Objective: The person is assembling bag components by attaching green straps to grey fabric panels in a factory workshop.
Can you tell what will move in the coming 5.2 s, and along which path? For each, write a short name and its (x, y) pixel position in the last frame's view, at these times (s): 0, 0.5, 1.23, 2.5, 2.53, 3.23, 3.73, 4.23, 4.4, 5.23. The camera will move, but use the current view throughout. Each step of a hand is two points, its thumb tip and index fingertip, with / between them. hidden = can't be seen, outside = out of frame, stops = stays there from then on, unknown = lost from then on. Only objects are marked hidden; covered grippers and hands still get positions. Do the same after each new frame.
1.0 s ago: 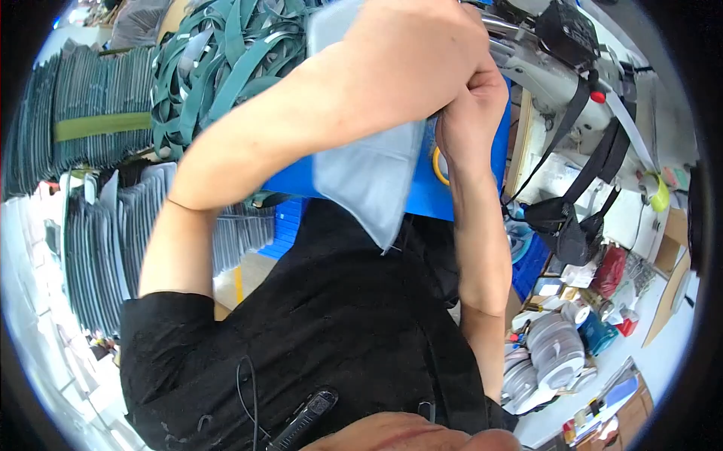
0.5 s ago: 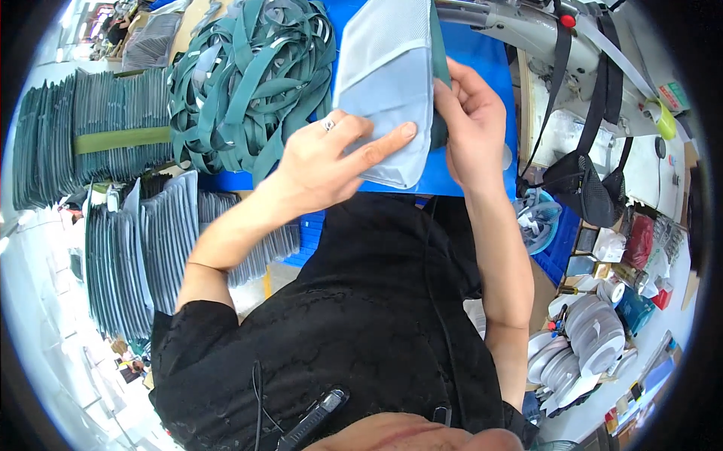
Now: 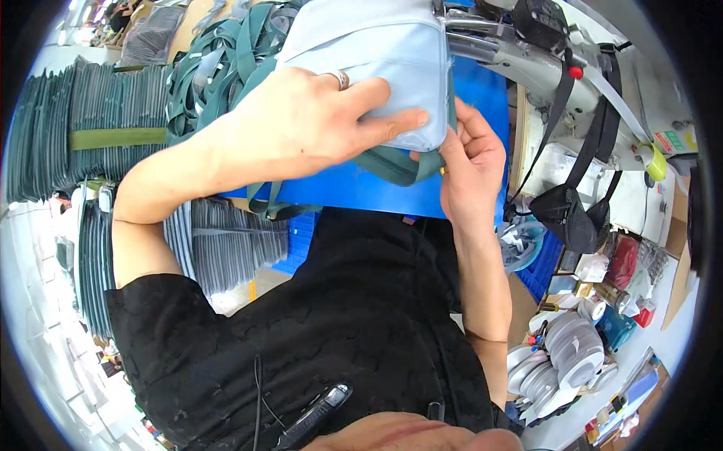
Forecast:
grey fabric panel with mesh pocket: (373, 62) (408, 17) (349, 124) (397, 66) (397, 66) (374, 38) outside (395, 10) (301, 88) (343, 119)
green strap: (407, 169) (398, 108) (432, 103) (445, 81) (447, 77) (430, 120) (422, 55) (400, 46) (411, 41) hidden
left hand: (346, 128)/(427, 115) (370, 31)/(424, 17) (404, 48)/(400, 35) (397, 112)/(417, 78) (399, 112)/(423, 81) (393, 109)/(441, 87) (400, 44)/(438, 26) (388, 32)/(427, 15) (377, 38)/(418, 21) (393, 54)/(401, 30)
right hand: (440, 123)/(438, 96) (432, 57)/(427, 43) (437, 47)/(432, 40) (436, 87)/(456, 63) (437, 88)/(460, 62) (441, 106)/(439, 89) (436, 43)/(436, 36) (423, 38)/(432, 37) (425, 42)/(434, 35) (440, 43)/(438, 39)

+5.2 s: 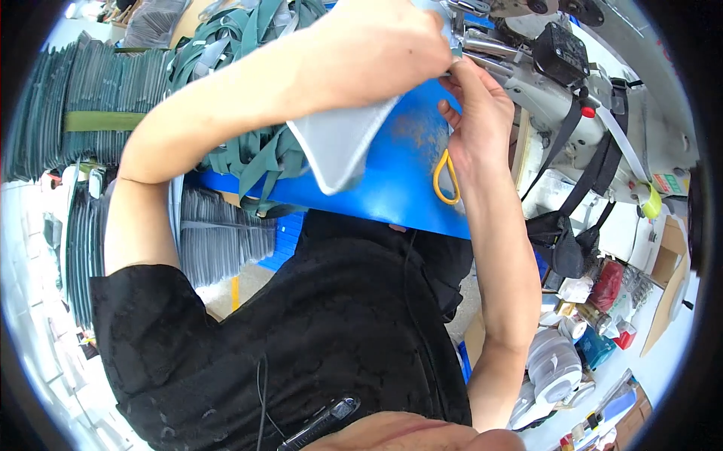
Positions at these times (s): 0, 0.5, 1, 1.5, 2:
grey fabric panel with mesh pocket: (345, 130) (401, 149) (409, 139) (381, 127) (374, 93)
left hand: (403, 68)/(414, 44) (448, 79)/(448, 62) (412, 75)/(433, 49) (423, 70)/(450, 51) (312, 75)/(304, 41)
right hand: (451, 61)/(450, 56) (456, 67)/(447, 61) (446, 106)/(448, 82) (454, 79)/(443, 59) (512, 82)/(483, 71)

